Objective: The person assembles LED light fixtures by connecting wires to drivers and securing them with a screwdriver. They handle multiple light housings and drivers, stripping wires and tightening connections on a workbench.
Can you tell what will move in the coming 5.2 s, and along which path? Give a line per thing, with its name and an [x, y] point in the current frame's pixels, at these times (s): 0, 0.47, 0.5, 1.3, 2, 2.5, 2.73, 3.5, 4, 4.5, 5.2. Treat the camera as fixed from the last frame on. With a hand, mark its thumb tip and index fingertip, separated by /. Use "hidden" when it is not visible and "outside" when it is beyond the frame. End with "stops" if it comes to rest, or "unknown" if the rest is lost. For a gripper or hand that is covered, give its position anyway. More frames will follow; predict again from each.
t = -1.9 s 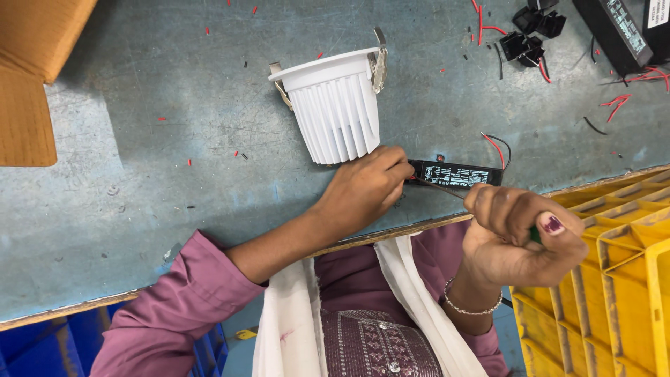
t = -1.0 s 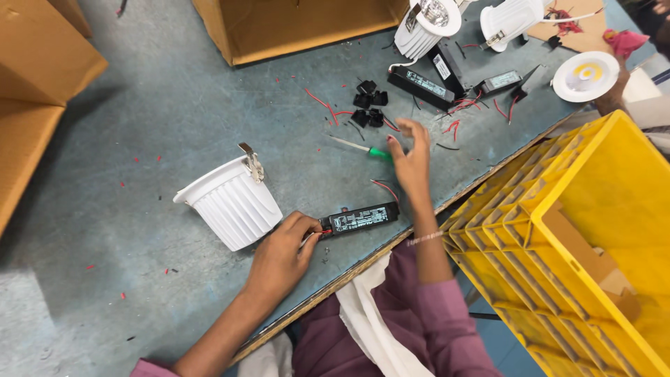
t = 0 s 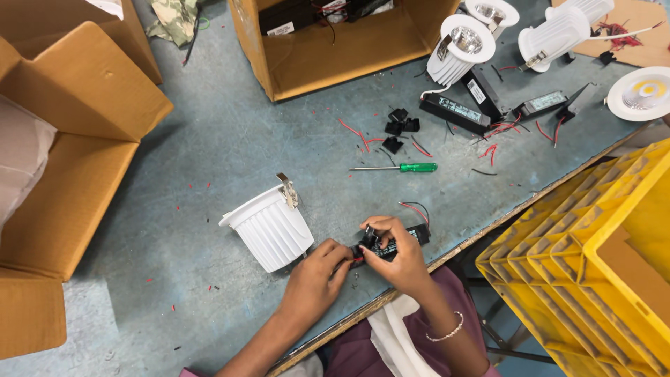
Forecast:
black LED driver: [394, 243] [393, 244] [394, 243] [390, 244] [386, 244] [383, 250] [385, 246] [386, 246] [396, 253] [373, 258] [363, 256]
small black plastic end cap: [371, 238] [369, 233] [370, 234] [365, 242] [373, 243] [386, 250] [362, 261] [354, 262] [356, 262] [342, 265] [340, 262]
left hand: [350, 265]/[350, 257] [346, 270]/[345, 264] [346, 270]/[344, 265] [348, 274]/[341, 263] [348, 272]/[341, 262] [348, 275]/[345, 267] [349, 276]/[346, 269] [349, 273]/[349, 269] [362, 275]/[350, 255] [358, 273]/[349, 254] [348, 275]/[340, 232]
right hand: [363, 250]/[372, 225] [361, 251]/[364, 222] [361, 251]/[364, 222] [360, 260]/[358, 232] [371, 258]/[369, 228] [390, 265]/[384, 233] [372, 276]/[362, 245] [371, 279]/[361, 250] [370, 274]/[363, 255] [378, 271]/[383, 238] [375, 265]/[381, 239]

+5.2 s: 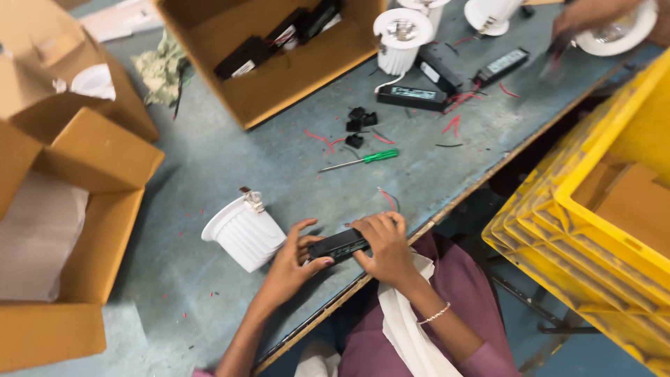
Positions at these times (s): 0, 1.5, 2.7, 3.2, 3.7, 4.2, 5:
white ribbed LED downlight: [246, 231] [483, 185] outside outside stops
black LED driver: [341, 244] [489, 221] outside outside stops
white ribbed LED downlight: [492, 13] [492, 13] [492, 13] [492, 13] [515, 2] outside [300, 243]
left hand: [329, 263]/[316, 226] [445, 208]/[438, 142] [478, 156]/[487, 154] [477, 153]/[486, 151] [480, 148]/[487, 142] [486, 149]/[498, 144] [285, 262]/[286, 250]
right hand: [355, 250]/[353, 225] [515, 198]/[493, 183] outside outside [492, 19]/outside outside [368, 255]/[354, 247]

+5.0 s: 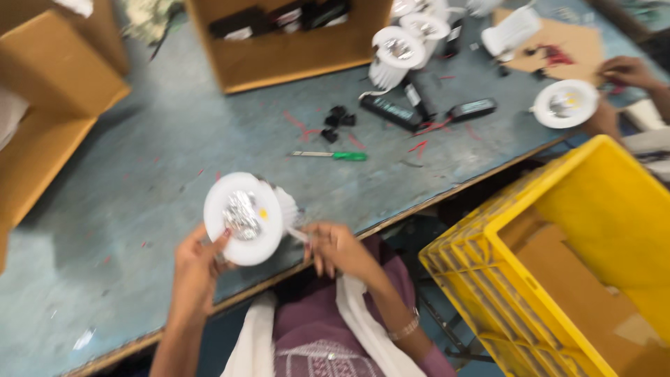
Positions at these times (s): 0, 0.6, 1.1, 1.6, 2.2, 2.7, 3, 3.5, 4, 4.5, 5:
white ribbed LED downlight: [249, 218] [198, 169] stops
left hand: [228, 232]/[233, 221] [219, 187]/[196, 162] [294, 193]/[296, 192] [296, 195]/[297, 190] [292, 192]/[295, 190] [291, 192]/[293, 190] [291, 191]/[293, 191] [294, 195]/[294, 196] [294, 200]/[294, 199] stops
right hand: [311, 245]/[300, 235] [293, 199]/[291, 194] [302, 198]/[305, 181] [307, 197]/[304, 194] [308, 199]/[307, 193] [306, 196]/[304, 195] [312, 196]/[310, 199] [297, 199]/[299, 194] [305, 201]/[305, 204] [313, 204]/[312, 207] [309, 207]/[311, 195]

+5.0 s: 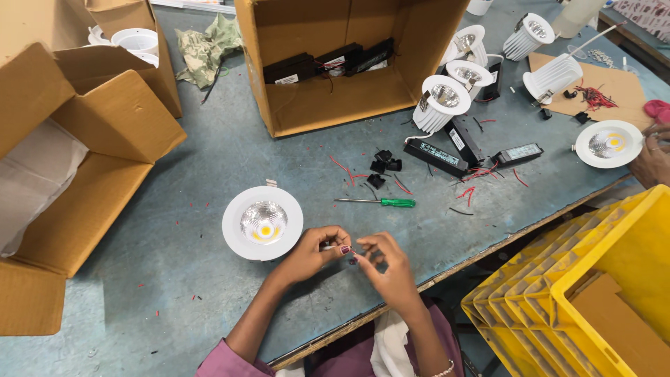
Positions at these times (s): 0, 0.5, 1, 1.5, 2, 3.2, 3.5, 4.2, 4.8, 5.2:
left hand: [345, 253]/[346, 249] [345, 253]/[345, 252] [346, 254]/[346, 252] [346, 252]/[346, 250] [344, 257]/[346, 253] [347, 256]/[347, 252] [345, 258]/[347, 253] [346, 267]/[346, 264] [347, 263]/[350, 257] [346, 263]/[347, 256]
right hand: [360, 258]/[362, 246] [355, 259]/[356, 251] [358, 255]/[359, 261] [366, 256]/[367, 263] [356, 261]/[358, 252] [364, 261]/[365, 265] [343, 294]/[342, 293] [355, 270]/[353, 260] [368, 261]/[364, 267] [368, 260]/[368, 252]

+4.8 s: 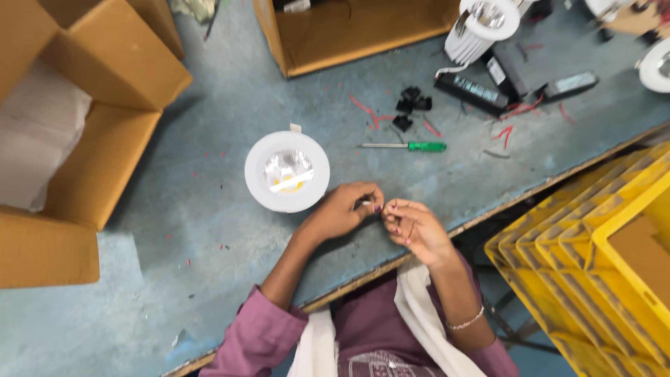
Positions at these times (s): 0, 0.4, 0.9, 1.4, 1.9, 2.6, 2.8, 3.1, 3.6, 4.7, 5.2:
right hand: [394, 207]/[390, 213] [396, 206]/[396, 198] [389, 213]/[393, 216] [394, 216]/[397, 205] [390, 217]/[394, 217] [392, 218]/[393, 207] [391, 214]/[392, 208] [392, 213]/[392, 208] [412, 202]/[415, 195] [405, 198]/[405, 202] [497, 69]/[519, 53]

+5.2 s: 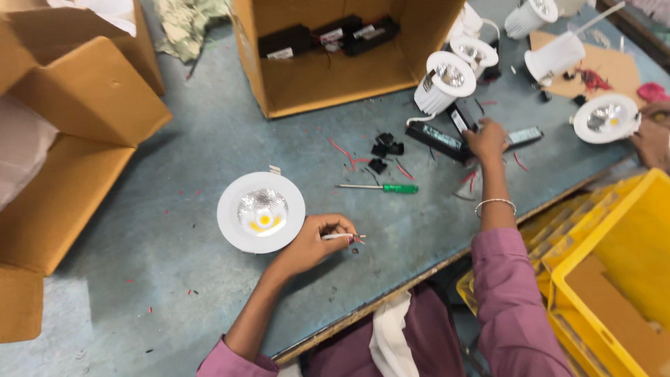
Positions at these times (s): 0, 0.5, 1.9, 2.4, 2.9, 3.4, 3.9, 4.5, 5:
green-handled screwdriver: [381, 187] [381, 187] [381, 187] [381, 187] [381, 187] [381, 187] [381, 187] [412, 176] [392, 252]
black LED driver: hidden hidden hidden hidden hidden [349, 104] [383, 221] [372, 241] [370, 246]
black LED driver: hidden hidden hidden hidden hidden [341, 122] [347, 135] stops
left hand: [349, 241]/[353, 239] [355, 242]/[356, 241] [362, 244]/[367, 241] [366, 246]/[370, 243] [369, 242]/[372, 237] [362, 230]/[363, 227] [348, 222]/[350, 216] [327, 248]/[327, 241] [330, 257]/[328, 250]
right hand: [459, 121]/[477, 109] [463, 77]/[469, 57] unknown

